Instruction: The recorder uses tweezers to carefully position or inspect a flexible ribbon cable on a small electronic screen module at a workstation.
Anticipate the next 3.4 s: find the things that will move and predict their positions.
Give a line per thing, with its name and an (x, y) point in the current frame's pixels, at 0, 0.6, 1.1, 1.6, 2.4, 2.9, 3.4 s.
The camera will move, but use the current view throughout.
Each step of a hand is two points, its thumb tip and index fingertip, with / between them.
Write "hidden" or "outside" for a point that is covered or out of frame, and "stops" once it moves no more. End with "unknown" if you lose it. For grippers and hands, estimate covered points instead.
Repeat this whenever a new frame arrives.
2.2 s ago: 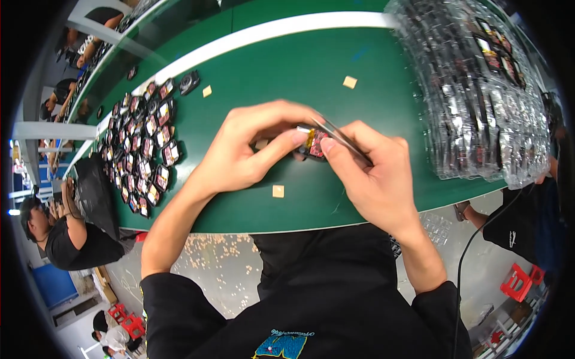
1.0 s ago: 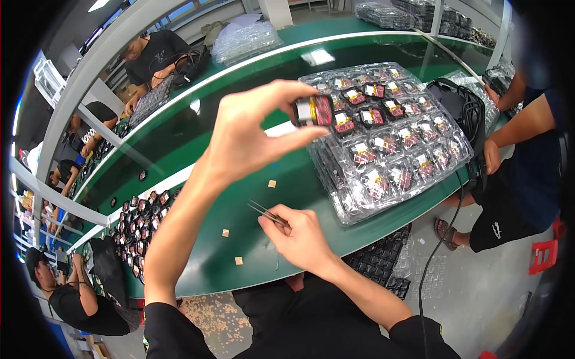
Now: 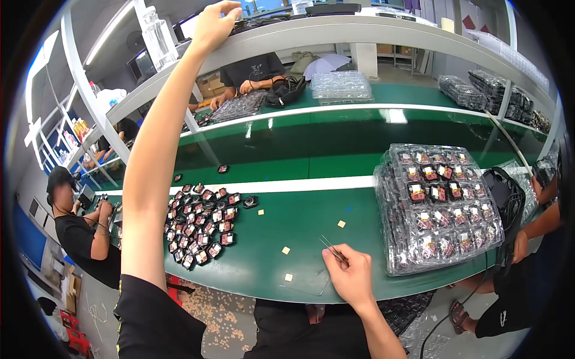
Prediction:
metal tweezers: (334, 250) (334, 254) (341, 260) (344, 256) (332, 259) (329, 258) (321, 253)
black watch module with red board: (223, 169) (228, 168) (266, 179) (295, 240) (305, 254) stops
left hand: (242, 12)/(241, 6) (232, 175)/(233, 161) (272, 190)/(274, 174) (291, 254)/(296, 225) (296, 269)/(308, 244) (296, 270)/(307, 242) (296, 268)/(303, 242)

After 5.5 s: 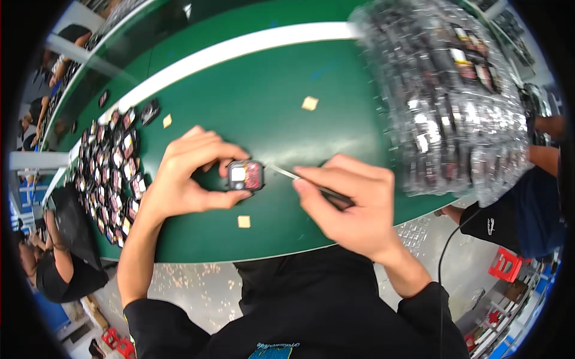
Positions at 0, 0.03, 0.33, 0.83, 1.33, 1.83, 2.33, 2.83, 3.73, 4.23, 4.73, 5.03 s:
metal tweezers: (311, 185) (311, 185) (305, 178) (303, 176) (307, 180) (316, 179) (315, 179) (319, 176) (312, 176) (310, 178) stops
black watch module with red board: (244, 176) (242, 173) (267, 101) (445, 23) stops
black watch module with red board: (104, 98) (104, 98) (104, 98) (104, 98) (140, 89) (185, 84) (248, 131) (269, 172) (269, 170) (265, 171) (261, 177) (261, 178)
left hand: (240, 190)/(242, 156) (239, 189)/(240, 155) (264, 130)/(260, 79) outside (119, 83)/(121, 76) (188, 97)/(192, 63) (246, 158)/(238, 110) (261, 198)/(269, 154) (261, 198)/(265, 153) (257, 198)/(263, 149) (249, 206)/(259, 157) (249, 209)/(260, 158)
right hand: (302, 183)/(298, 169) (301, 183)/(297, 169) (296, 176)/(293, 163) (296, 175)/(292, 161) (297, 179)/(295, 166) (303, 177)/(304, 165) (305, 174)/(302, 159) (312, 178)/(308, 163) (309, 175)/(299, 157) (308, 177)/(298, 161) (307, 178)/(295, 165) (305, 179)/(295, 169)

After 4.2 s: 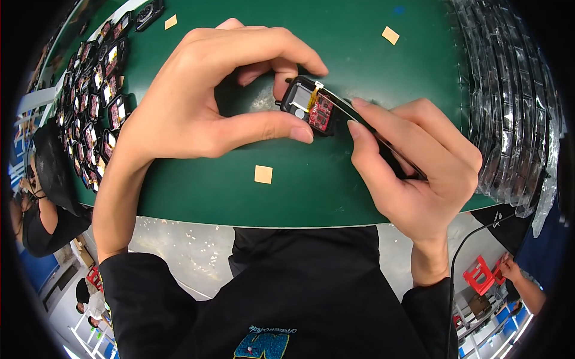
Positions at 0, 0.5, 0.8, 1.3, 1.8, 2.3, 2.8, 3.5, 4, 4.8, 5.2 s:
metal tweezers: (370, 131) (371, 132) (369, 133) (366, 134) (367, 140) (389, 128) (384, 117) (377, 125) (395, 129) (380, 135) (376, 128)
black watch module with red board: (309, 105) (302, 112) (301, 113) (300, 115) (300, 116) (298, 88) hidden hidden hidden hidden hidden
black watch module with red board: (57, 49) (57, 49) (57, 49) (57, 49) (57, 49) (57, 49) (57, 49) (106, 16) outside (318, 107) (320, 108)
left hand: (288, 141)/(313, 74) (274, 151)/(305, 83) (273, 155)/(303, 84) (276, 155)/(305, 90) (274, 151)/(302, 92) (284, 114)/(300, 65) unknown
right hand: (365, 128)/(362, 103) (364, 129)/(357, 108) (361, 130)/(354, 113) (359, 130)/(350, 114) (358, 131)/(352, 119) (380, 116)/(382, 97) (374, 109)/(376, 88) (366, 120)/(367, 99) (385, 118)/(392, 102) (370, 130)/(369, 113) (367, 124)/(366, 112)

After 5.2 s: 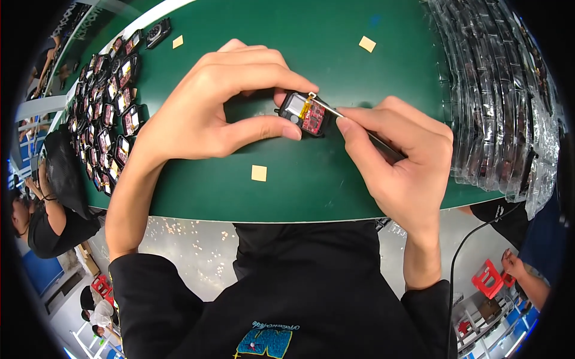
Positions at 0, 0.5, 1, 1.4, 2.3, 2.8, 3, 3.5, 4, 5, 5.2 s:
metal tweezers: (358, 128) (357, 130) (357, 134) (356, 137) (354, 140) (370, 128) (366, 121) (356, 114) (369, 126) (374, 125) (376, 126)
black watch module with red board: (305, 113) (304, 110) (295, 118) (296, 120) (297, 122) (296, 110) (294, 18) hidden hidden hidden hidden
black watch module with red board: (76, 45) (76, 45) (76, 45) (76, 45) (76, 45) (76, 45) (76, 45) (76, 45) (76, 45) (279, 77) (289, 75)
left hand: (282, 142)/(309, 89) (283, 138)/(304, 87) (273, 150)/(298, 95) (272, 149)/(299, 96) (274, 150)/(297, 102) (278, 128)/(294, 84) (291, 61)/(298, 6) unknown
right hand: (350, 125)/(348, 115) (351, 124)/(345, 104) (345, 131)/(341, 116) (345, 132)/(340, 117) (345, 134)/(339, 120) (360, 119)/(359, 103) (356, 114)/(357, 98) (349, 112)/(348, 95) (356, 120)/(358, 105) (358, 120)/(365, 100) (359, 120)/(365, 101)

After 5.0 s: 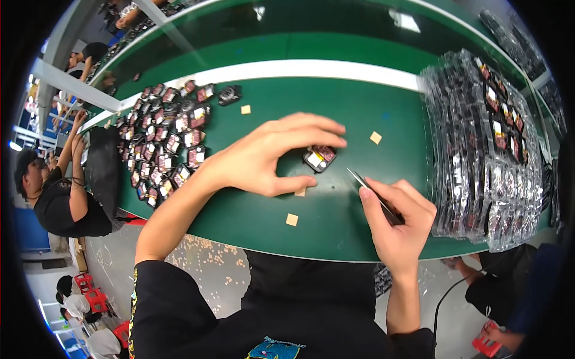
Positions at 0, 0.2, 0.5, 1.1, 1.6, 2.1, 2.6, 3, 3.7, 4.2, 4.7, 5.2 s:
metal tweezers: (376, 196) (376, 196) (373, 199) (365, 195) (367, 196) (364, 195) (363, 196) (362, 198) (359, 202) (360, 202) (376, 195) (373, 191)
black watch module with red board: (319, 157) (324, 155) (329, 173) (329, 185) (328, 181) (327, 180) (327, 179) (322, 186) (319, 188) (318, 187) (324, 184) (391, 79)
left hand: (311, 181)/(341, 140) (310, 179)/(329, 133) (315, 190)/(336, 158) (314, 206)/(337, 167) (316, 204)/(332, 163) (313, 205)/(327, 164) (314, 203)/(327, 162) (305, 212)/(324, 168) (307, 213)/(320, 173) (308, 213)/(321, 173) (310, 203)/(330, 170) (396, 108)/(391, 58)
right hand: (365, 191)/(371, 178) (366, 191)/(371, 178) (365, 198)/(368, 185) (359, 194)/(357, 183) (361, 194)/(359, 181) (358, 193)/(356, 181) (358, 192)/(355, 177) (355, 196)/(353, 185) (354, 201)/(349, 189) (355, 200)/(350, 191) (371, 189)/(371, 177) (364, 187)/(368, 176)

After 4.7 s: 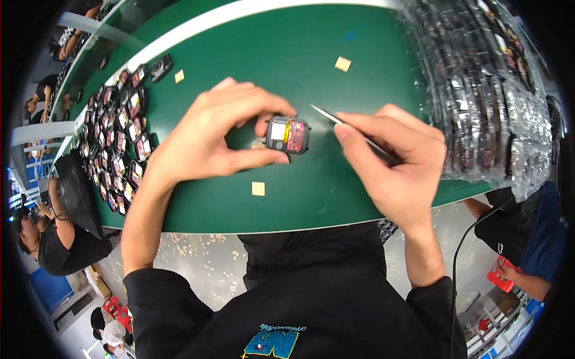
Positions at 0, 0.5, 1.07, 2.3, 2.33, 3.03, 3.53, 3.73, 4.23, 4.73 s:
metal tweezers: (355, 135) (350, 131) (338, 133) (352, 135) (353, 134) (351, 143) (344, 142) (344, 142) (337, 141) (338, 143)
black watch module with red board: (287, 135) outside (489, 6) hidden hidden hidden hidden hidden hidden hidden
black watch module with red board: (103, 63) (103, 63) (103, 63) (103, 63) (103, 63) (297, 133) (297, 134) (295, 132) (295, 130) (291, 134)
left hand: (276, 162)/(288, 116) (348, 4)/outside unknown
right hand: (346, 128)/(342, 113) (336, 127)/(337, 112) (331, 128)/(329, 112) (339, 132)/(342, 117) (339, 131)/(342, 116) (344, 140)/(340, 126) (336, 138)/(329, 127) (337, 139)/(330, 127) (333, 138)/(324, 122) (332, 142)/(324, 129)

